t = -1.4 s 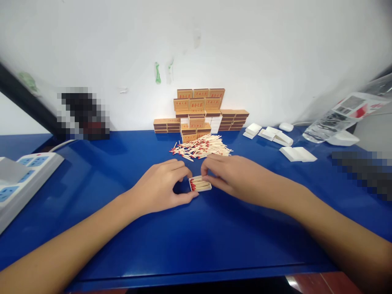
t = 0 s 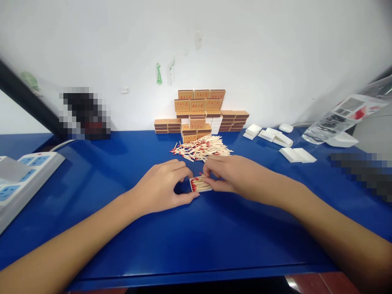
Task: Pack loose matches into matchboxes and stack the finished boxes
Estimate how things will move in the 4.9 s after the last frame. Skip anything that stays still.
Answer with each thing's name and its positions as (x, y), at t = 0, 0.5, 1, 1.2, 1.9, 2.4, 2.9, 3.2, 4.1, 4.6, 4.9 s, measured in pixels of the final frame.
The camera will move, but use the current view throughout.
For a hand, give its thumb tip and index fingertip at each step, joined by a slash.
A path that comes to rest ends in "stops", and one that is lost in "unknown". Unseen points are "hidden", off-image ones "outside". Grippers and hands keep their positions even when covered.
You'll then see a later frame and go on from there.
red-tipped match: hidden hidden hidden hidden hidden hidden (221, 170) (207, 168) (202, 172) (203, 173) (202, 179)
left hand: (197, 193)/(191, 183) (197, 193)/(190, 184) (197, 194)/(192, 182) (197, 193)/(193, 183) (198, 194)/(197, 186) (198, 194)/(198, 186) (199, 196)/(200, 182) (200, 192)/(198, 179) (199, 189)/(196, 180) stops
right hand: (205, 178)/(213, 181) (206, 179)/(208, 182) (200, 183)/(207, 185) (204, 180)/(209, 183) (208, 180)/(211, 184) (212, 168)/(216, 172) (225, 170)/(230, 172) (211, 169)/(217, 173) (204, 175)/(208, 179) (206, 176)/(210, 179) (206, 180)/(209, 183)

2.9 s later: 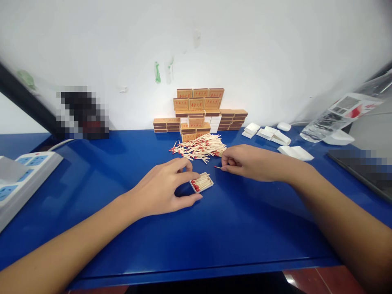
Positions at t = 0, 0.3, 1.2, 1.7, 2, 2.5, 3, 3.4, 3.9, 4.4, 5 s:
white matchbox tray: (202, 183) (200, 180) (199, 179) (199, 180) (199, 180) (200, 180) (201, 180) (200, 179) (199, 175) stops
orange matchbox sleeve: (239, 111) (239, 111) (239, 111) (239, 111) (239, 111) (239, 111) (239, 111) (239, 111) (239, 111) (250, 99) (190, 154)
red-tipped match: (220, 168) (206, 167) (201, 171) (202, 172) (201, 177) (203, 171) (200, 175) hidden hidden hidden hidden
left hand: (199, 194)/(200, 180) (199, 191)/(197, 177) (199, 188)/(196, 178) (203, 194)/(194, 174) (201, 192)/(194, 177) (201, 189)/(194, 180) (199, 186)/(195, 177) (199, 187)/(195, 175) (196, 184)/(193, 173) (198, 179)/(191, 158) (187, 165)/(185, 149)
right hand: (224, 169)/(228, 171) (210, 167)/(217, 172) (204, 174)/(207, 178) (205, 174)/(209, 178) (205, 179)/(208, 181) (207, 171)/(212, 174) (207, 172)/(206, 175) (210, 166)/(209, 171) (250, 115)/(254, 117) (249, 93)/(253, 110) (205, 185)/(201, 166)

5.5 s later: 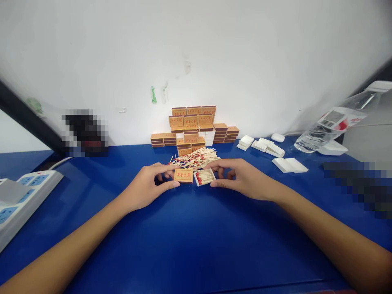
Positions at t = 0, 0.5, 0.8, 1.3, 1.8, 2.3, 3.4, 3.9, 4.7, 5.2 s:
white matchbox tray: (205, 177) (205, 176) (203, 173) (203, 171) (199, 167) hidden hidden hidden hidden hidden
orange matchbox sleeve: (183, 176) (186, 176) (185, 175) (187, 173) (189, 170) (164, 156) (169, 145) stops
left hand: (180, 183)/(181, 167) (182, 185)/(183, 171) (181, 182)/(182, 165) (185, 183)/(184, 166) (188, 182)/(187, 166) (164, 162)/(163, 150) (168, 149)/(165, 147) (165, 162)/(163, 163) (165, 167)/(165, 166) (166, 167)/(167, 165)
right hand: (210, 184)/(204, 171) (209, 182)/(203, 171) (206, 178)/(202, 167) (204, 179)/(201, 165) (209, 169)/(200, 156) (204, 172)/(196, 163) (212, 174)/(212, 182) (247, 143)/(244, 146) (233, 126)/(239, 132) (241, 142)/(246, 133)

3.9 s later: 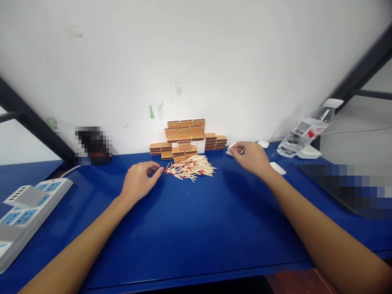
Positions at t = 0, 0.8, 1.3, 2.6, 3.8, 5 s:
white matchbox tray: (232, 149) (232, 149) (232, 147) (189, 190) stops
bunch of red-tipped matches: hidden hidden hidden (206, 173) (208, 179) (206, 185)
left hand: (161, 168)/(160, 170) (162, 172)/(162, 172) (163, 172)/(163, 171) (186, 197)/(187, 188) stops
right hand: (231, 151)/(229, 153) (221, 135)/(226, 141) (228, 149)/(233, 141) (206, 176)/(207, 173) (208, 181)/(214, 183) (208, 184)/(210, 184)

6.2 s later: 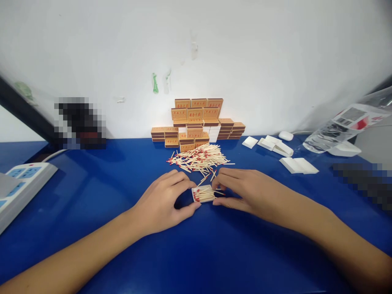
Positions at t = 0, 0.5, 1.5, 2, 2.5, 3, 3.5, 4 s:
white matchbox tray: (203, 194) (202, 195) (201, 191) (201, 186) (198, 184) (201, 194) (201, 190) (191, 174)
bunch of red-tipped matches: (205, 194) (203, 195) (201, 192) (201, 190) (198, 187) (202, 197) (202, 194) (192, 176)
left hand: (198, 201)/(198, 190) (197, 202)/(198, 193) (197, 199)/(197, 189) (195, 193)/(198, 181) (193, 191)/(193, 181) (197, 200)/(199, 189) (197, 196)/(199, 185) (189, 179)/(186, 172)
right hand: (217, 202)/(217, 195) (215, 196)/(216, 199) (220, 191)/(223, 195) (219, 194)/(227, 197) (219, 186)/(219, 189) (209, 195)/(208, 198) (211, 191)/(204, 193) (201, 195)/(205, 201)

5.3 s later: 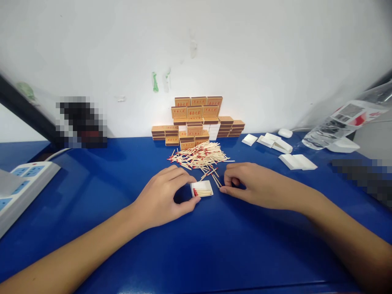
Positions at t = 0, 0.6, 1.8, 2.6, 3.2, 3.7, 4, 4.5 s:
red-tipped match: (220, 186) (220, 196) hidden hidden hidden hidden hidden hidden
right hand: (221, 189)/(234, 192) (226, 191)/(230, 197) (223, 180)/(227, 184) (214, 186)/(212, 190) (207, 192)/(209, 196) (209, 192)/(209, 195) (220, 174)/(220, 179) (233, 178)/(226, 184)

